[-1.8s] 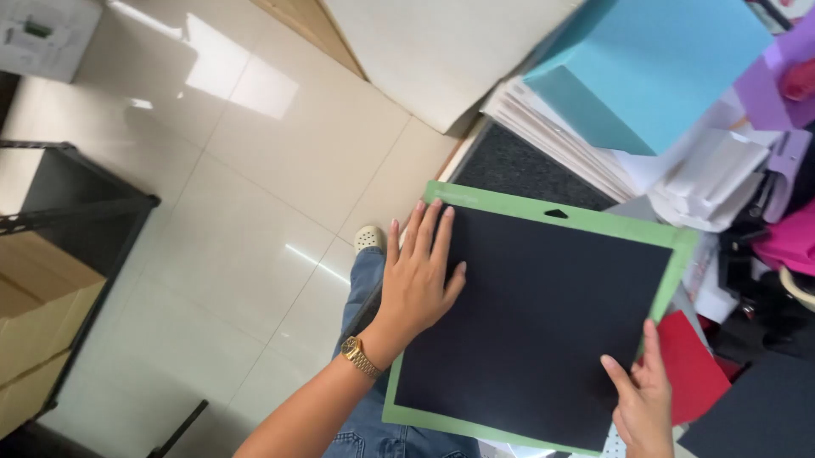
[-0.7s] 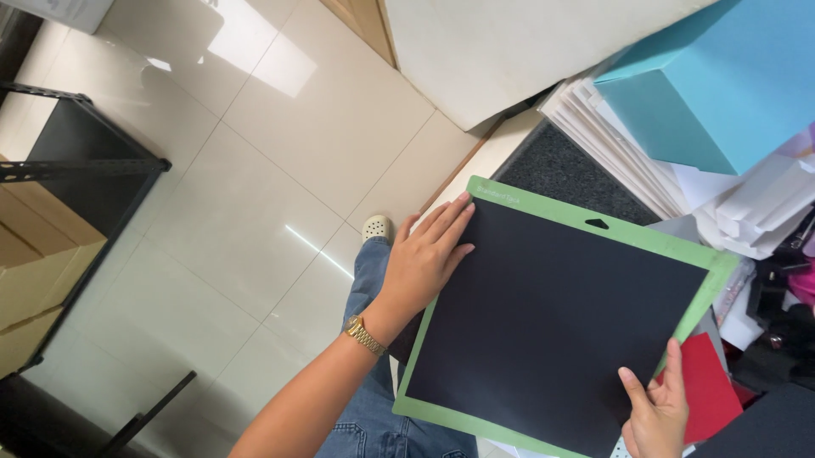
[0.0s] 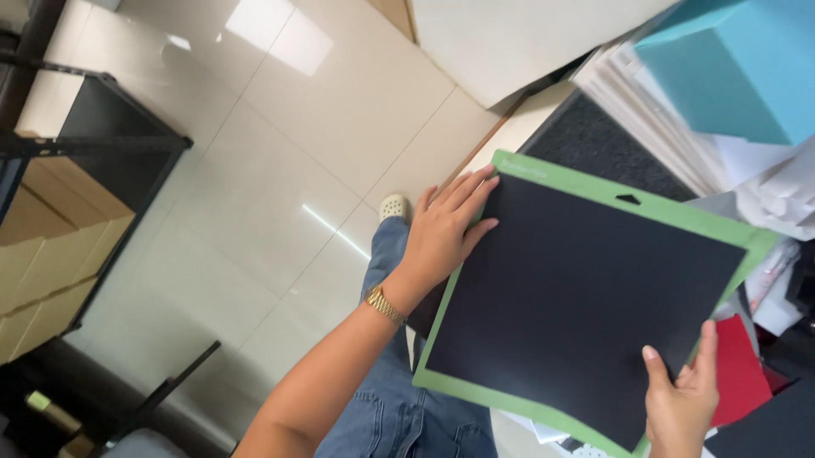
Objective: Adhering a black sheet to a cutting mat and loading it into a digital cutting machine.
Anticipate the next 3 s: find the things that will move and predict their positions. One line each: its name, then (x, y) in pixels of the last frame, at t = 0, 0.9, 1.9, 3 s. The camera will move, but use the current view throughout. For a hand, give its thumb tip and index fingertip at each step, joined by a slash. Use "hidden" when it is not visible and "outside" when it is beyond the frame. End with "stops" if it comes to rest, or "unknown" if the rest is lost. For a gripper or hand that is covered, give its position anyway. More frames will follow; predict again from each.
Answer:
right hand: (652, 350)/(711, 325) (674, 362)/(713, 349) (667, 357)/(706, 344) (665, 357)/(703, 333)

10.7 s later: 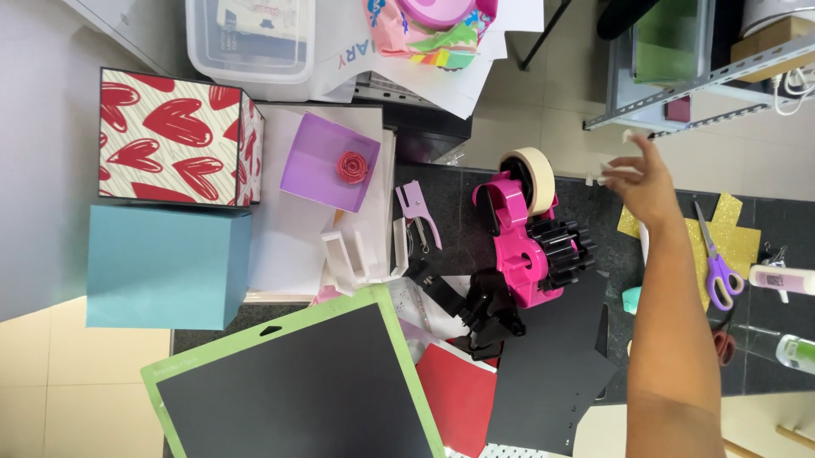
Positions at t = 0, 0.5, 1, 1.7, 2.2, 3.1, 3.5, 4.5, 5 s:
green cutting mat: (295, 410) (295, 410) (295, 410) (295, 410) (295, 410) (277, 456) (280, 456) outside outside
black square sheet: (295, 412) (295, 412) (295, 412) (295, 412) (295, 412) outside outside outside outside
small masking tape piece: hidden hidden hidden outside (177, 398) (172, 386) (191, 373) (188, 370) (153, 374)
small masking tape piece: hidden hidden hidden (254, 457) (291, 450) (290, 453) (291, 454) (286, 454) (373, 450)
right hand: (608, 181)/(629, 138) (592, 171)/(632, 124) (649, 200)/(699, 185) outside outside outside outside outside outside/(365, 454)

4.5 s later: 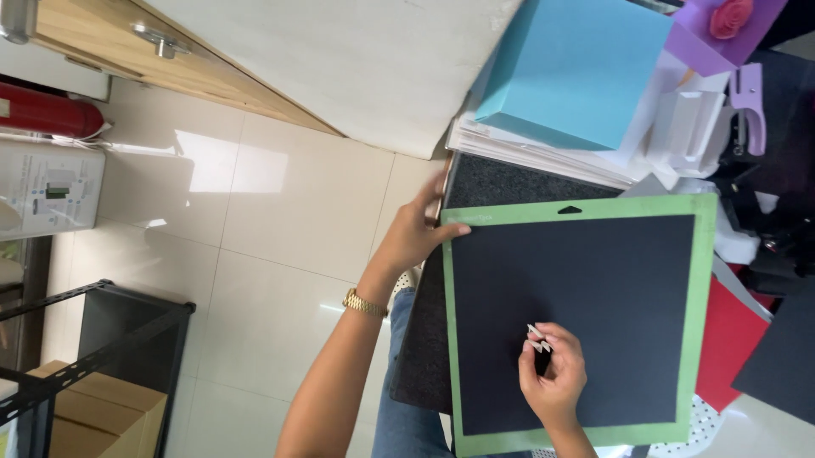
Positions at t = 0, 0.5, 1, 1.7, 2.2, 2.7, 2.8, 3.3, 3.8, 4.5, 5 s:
small masking tape piece: (452, 226) (424, 227) stops
small masking tape piece: (535, 331) (638, 351) (688, 317) (666, 234) (655, 247) hidden hidden hidden (641, 253) stops
small masking tape piece: (545, 346) (642, 362) (689, 326) hidden hidden (654, 244) (661, 242) (577, 245) (535, 235) (531, 242) (439, 309)
left hand: (467, 228)/(437, 170) (498, 319)/(490, 263) (593, 320)/(620, 273) (627, 306)/(635, 257) (631, 311)/(633, 258) (622, 311)/(632, 254) (622, 312)/(630, 255) (548, 305)/(518, 246) (537, 301)/(525, 248) (527, 306)/(515, 255) (417, 345)/(404, 320)
right hand: (530, 344)/(547, 336) (591, 368)/(630, 352) (652, 320)/(683, 313) (657, 235)/(686, 227) (646, 267)/(666, 241) (634, 282)/(663, 244) (637, 283)/(669, 242) (573, 248)/(583, 239) (543, 237)/(537, 229) (535, 244)/(531, 226) (444, 310)/(442, 301)

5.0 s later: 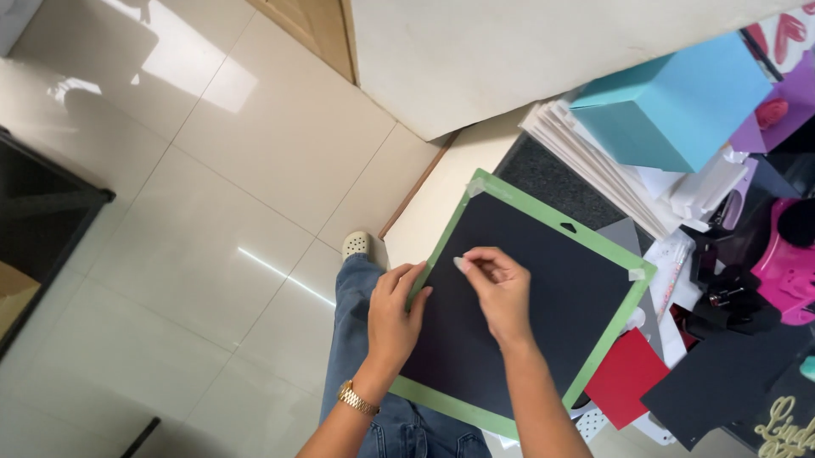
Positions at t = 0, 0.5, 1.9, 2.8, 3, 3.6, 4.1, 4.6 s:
small masking tape piece: (458, 263) (425, 272) (436, 270) (457, 220) (457, 210) stops
left hand: (427, 289)/(424, 263) (425, 290)/(417, 270) (467, 207)/(466, 200) (454, 221)/(453, 219) (453, 206)/(451, 205) (457, 197)/(454, 198) (456, 204)/(455, 204) (453, 205)/(454, 204)
right hand: (461, 266)/(465, 257) (427, 276)/(435, 267) (433, 275)/(436, 273) (455, 222)/(456, 220) (459, 213)/(460, 211) (463, 206)/(462, 204) (463, 215)/(462, 207) (459, 214)/(468, 203)

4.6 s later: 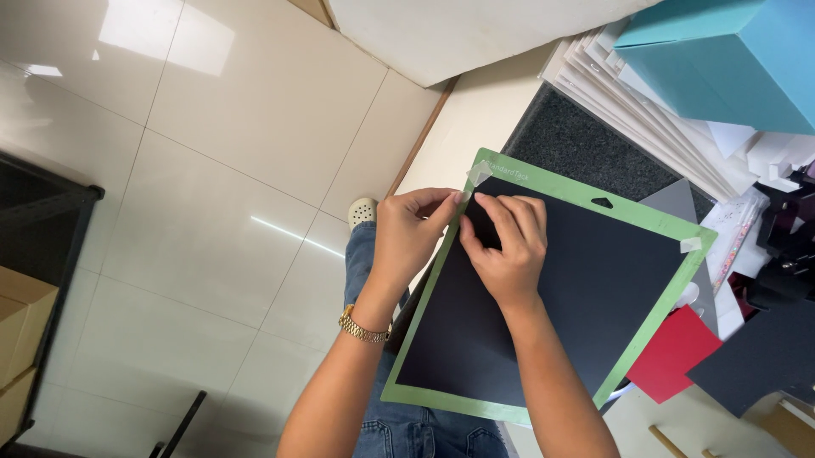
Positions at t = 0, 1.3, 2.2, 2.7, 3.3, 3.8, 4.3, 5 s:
green cutting mat: (541, 293) (541, 293) (541, 293) (541, 293) (541, 293) (541, 299) (533, 340) outside
black square sheet: (540, 295) (540, 295) (540, 295) (540, 295) (540, 295) (537, 301) (529, 339) outside
small masking tape piece: (480, 173) (480, 173) (480, 173) (480, 173) (480, 173) (480, 173) (478, 210) hidden
small masking tape piece: (690, 244) (690, 244) (690, 244) (690, 244) (690, 244) (690, 244) (697, 270) outside
small masking tape piece: (463, 197) (465, 195) (467, 184) (464, 189) (462, 185) (459, 172) hidden hidden
left hand: (456, 197)/(457, 193) (464, 190)/(468, 191) (466, 193)/(461, 190) (465, 188)/(459, 193) (465, 187)/(461, 190) (461, 177)/(457, 198) (445, 293)/(433, 287) outside
right hand: (465, 209)/(475, 195) (480, 212)/(471, 200) (492, 214)/(487, 193) (489, 213)/(488, 190) (495, 214)/(488, 194) (501, 217)/(491, 204) (639, 363)/(629, 366) outside

